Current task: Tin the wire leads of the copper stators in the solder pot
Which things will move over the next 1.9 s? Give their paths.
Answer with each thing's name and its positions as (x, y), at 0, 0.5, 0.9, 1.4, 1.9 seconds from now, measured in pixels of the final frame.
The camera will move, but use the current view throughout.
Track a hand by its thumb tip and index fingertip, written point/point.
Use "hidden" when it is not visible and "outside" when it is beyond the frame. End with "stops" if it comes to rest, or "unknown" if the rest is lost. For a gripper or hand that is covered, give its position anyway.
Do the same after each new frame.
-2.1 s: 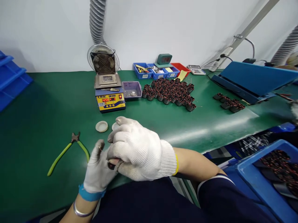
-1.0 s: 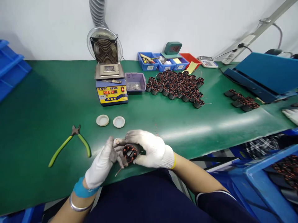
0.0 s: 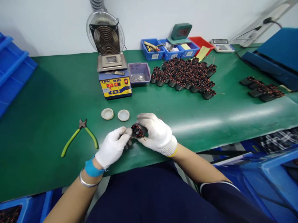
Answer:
copper-wound stator: (138, 131) (140, 126) (136, 122) (130, 112) (128, 107)
left hand: (132, 132)/(128, 139) (130, 127)/(123, 135) (121, 126)/(117, 131) (84, 107)/(87, 112) (80, 107)/(86, 113)
right hand: (138, 132)/(135, 121) (139, 129)/(137, 118) (137, 125)/(133, 113) (134, 116)/(128, 108) (127, 107)/(129, 103)

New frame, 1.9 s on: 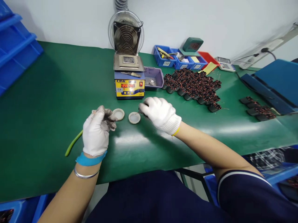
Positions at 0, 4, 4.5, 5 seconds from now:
copper-wound stator: hidden hidden (173, 85) (157, 130)
right hand: (143, 110)/(144, 107) (158, 138)/(159, 129) (172, 93)/(174, 78) (164, 131)/(157, 115)

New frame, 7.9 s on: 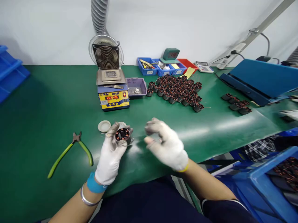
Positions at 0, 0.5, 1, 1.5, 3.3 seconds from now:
copper-wound stator: (122, 135) (137, 141) (143, 133) (132, 124) (108, 61)
left hand: (126, 139)/(120, 125) (127, 145)/(119, 122) (111, 142)/(108, 153) (144, 156)/(140, 157) (136, 145)/(136, 143)
right hand: (145, 140)/(144, 132) (139, 146)/(134, 130) (145, 138)/(137, 126) (136, 128)/(126, 118) (108, 64)/(106, 64)

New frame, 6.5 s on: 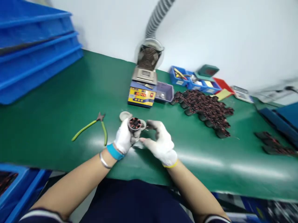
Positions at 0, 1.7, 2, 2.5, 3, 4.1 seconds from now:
copper-wound stator: hidden (147, 139) (146, 140) (156, 147) (157, 142) (152, 124)
left hand: (134, 113)/(140, 126) (152, 143)/(145, 126) (150, 141)/(146, 128) (154, 148)/(155, 138) (146, 132)/(139, 139) (155, 158)/(147, 156)
right hand: (142, 135)/(148, 122) (169, 135)/(169, 143) (151, 148)/(153, 133) (159, 149)/(157, 133) (157, 145)/(156, 132) (153, 128)/(148, 115)

